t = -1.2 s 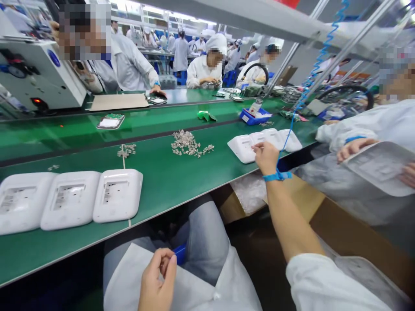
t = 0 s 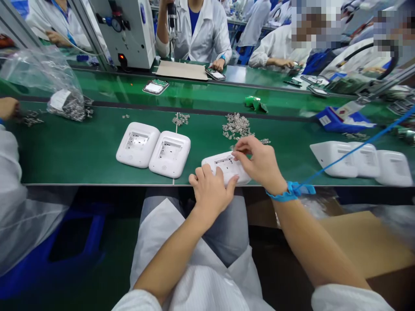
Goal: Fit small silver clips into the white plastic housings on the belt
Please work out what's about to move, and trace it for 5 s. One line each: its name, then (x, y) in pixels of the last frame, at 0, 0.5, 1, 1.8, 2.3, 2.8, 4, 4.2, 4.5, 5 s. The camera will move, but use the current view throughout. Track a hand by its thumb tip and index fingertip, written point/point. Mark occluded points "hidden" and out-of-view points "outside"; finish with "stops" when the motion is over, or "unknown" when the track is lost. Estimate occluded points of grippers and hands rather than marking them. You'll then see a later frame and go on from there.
white plastic housing: (225, 168) (221, 169) (221, 168) (219, 168) (202, 161) (161, 155) (148, 152) stops
white plastic housing: (336, 159) (336, 159) (336, 159) (336, 159) (336, 159) (336, 159) (336, 159) (336, 159) (216, 161) (217, 164)
left hand: (235, 178)/(218, 174) (229, 175)/(212, 170) (230, 175)/(213, 170) (231, 176)/(213, 171) (220, 174)/(202, 170) (182, 167)/(165, 165) (193, 172)/(190, 175) (196, 163)/(194, 163) (224, 172)/(214, 170) (227, 170)/(216, 170)
right hand: (234, 152)/(232, 147) (224, 154)/(218, 158) (223, 156)/(219, 159) (223, 158)/(220, 162) (199, 152)/(208, 148) (157, 146)/(166, 141) (198, 169)/(195, 165) (202, 163)/(199, 165) (210, 149)/(207, 153) (213, 149)/(213, 154)

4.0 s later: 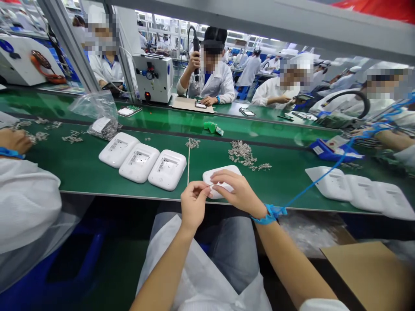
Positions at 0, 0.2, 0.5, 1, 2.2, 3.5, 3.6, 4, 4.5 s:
white plastic housing: (221, 180) (221, 180) (221, 181) (222, 181) (208, 176) (199, 173) stops
white plastic housing: (329, 184) (329, 184) (329, 184) (329, 184) (330, 182) (251, 191) (247, 189) (241, 184) (241, 184)
small silver clip: hidden hidden hidden hidden hidden hidden hidden (237, 185) (231, 208)
left hand: (210, 187)/(207, 189) (212, 179)/(209, 179) (234, 189)/(224, 187) (237, 188)/(226, 188) (222, 190)/(214, 181) (254, 200)/(244, 191) (253, 197)/(244, 186) (236, 186)/(238, 179) (223, 206)/(227, 209)
right hand: (214, 184)/(211, 181) (218, 179)/(215, 181) (221, 169)/(218, 172) (223, 169)/(223, 173) (290, 171)/(302, 167) (236, 156)/(235, 155) (237, 154)/(233, 149) (239, 180)/(238, 179) (238, 208)/(237, 215)

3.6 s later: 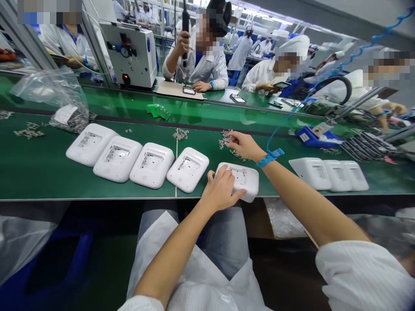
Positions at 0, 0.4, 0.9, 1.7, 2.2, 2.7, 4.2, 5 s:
small silver clip: hidden (229, 182) (222, 210) (236, 226) (236, 223) hidden (238, 226) (234, 225)
left hand: (245, 191)/(235, 180) (228, 183)/(230, 174) (214, 208)/(219, 211) (223, 216)/(228, 218) (226, 222)/(230, 224) (238, 232)/(234, 236) (228, 229)/(235, 230) (225, 226)/(228, 232)
right hand: (229, 145)/(225, 141) (231, 176)/(230, 175) (230, 209)/(229, 217) (246, 227)/(251, 233) (241, 225)/(242, 227) (242, 231)/(242, 236) (248, 223)/(245, 229) (240, 232)/(239, 230)

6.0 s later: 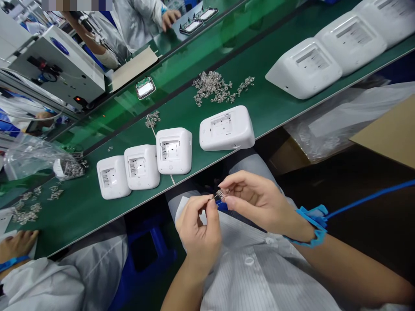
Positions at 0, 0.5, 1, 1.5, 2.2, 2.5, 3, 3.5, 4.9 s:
right hand: (226, 198)/(222, 190) (234, 189)/(230, 199) (233, 189)/(230, 199) (232, 190)/(229, 198) (233, 193)/(230, 201) (234, 194)/(232, 202) (236, 197)/(232, 204) (236, 197)/(231, 205) (234, 193)/(234, 200)

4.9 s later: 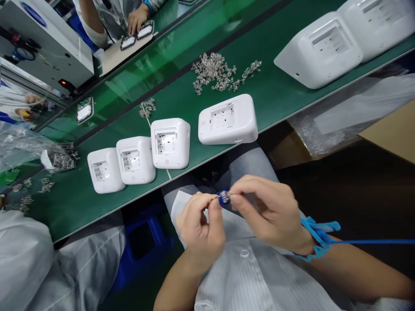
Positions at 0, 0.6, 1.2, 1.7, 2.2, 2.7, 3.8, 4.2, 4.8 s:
small silver clip: (225, 198) (228, 194) (228, 191) (236, 200) (236, 208) (244, 201) (246, 202) stops
left hand: (213, 200)/(217, 199) (209, 196)/(211, 205) (225, 200)/(227, 195) (222, 204)/(226, 204) (228, 205)/(231, 207) (226, 206)/(231, 202) (226, 201)/(233, 202) (226, 199)/(232, 201) (235, 201)/(244, 201)
right hand: (235, 194)/(233, 202) (240, 187)/(243, 199) (237, 182)/(240, 190) (242, 194)/(245, 189) (247, 200)/(235, 210) (256, 196)/(255, 194) (251, 198)/(253, 197) (252, 196)/(252, 196) (250, 196)/(251, 192)

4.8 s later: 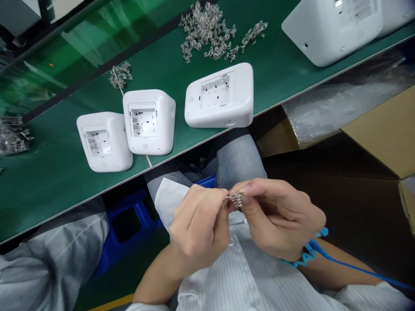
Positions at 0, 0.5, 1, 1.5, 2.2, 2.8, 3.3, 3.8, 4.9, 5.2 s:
white plastic housing: (219, 96) (219, 96) (219, 96) (219, 96) (219, 96) (219, 96) (219, 96) (219, 96) (211, 104) (212, 103)
small silver clip: (237, 200) (232, 196) (235, 202) (233, 198) (239, 196) (240, 204) (248, 179) hidden hidden hidden
small silver clip: hidden hidden hidden hidden hidden (228, 205) (205, 191) (215, 144) hidden hidden
left hand: (221, 196)/(232, 198) (210, 196)/(218, 197) (223, 200)/(234, 200) (212, 200)/(221, 199) (215, 199)/(226, 198) (223, 204)/(236, 204) (198, 198)/(205, 197) (208, 144)/(212, 148) (224, 129)/(229, 128) (224, 128)/(231, 127)
right hand: (239, 192)/(243, 191) (242, 191)/(246, 191) (239, 195)/(243, 195) (244, 192)/(245, 197) (254, 193)/(260, 193) (243, 202)/(246, 212) (254, 182)/(255, 177) (222, 80)/(217, 88) (214, 76)/(216, 87) (218, 77)/(219, 89)

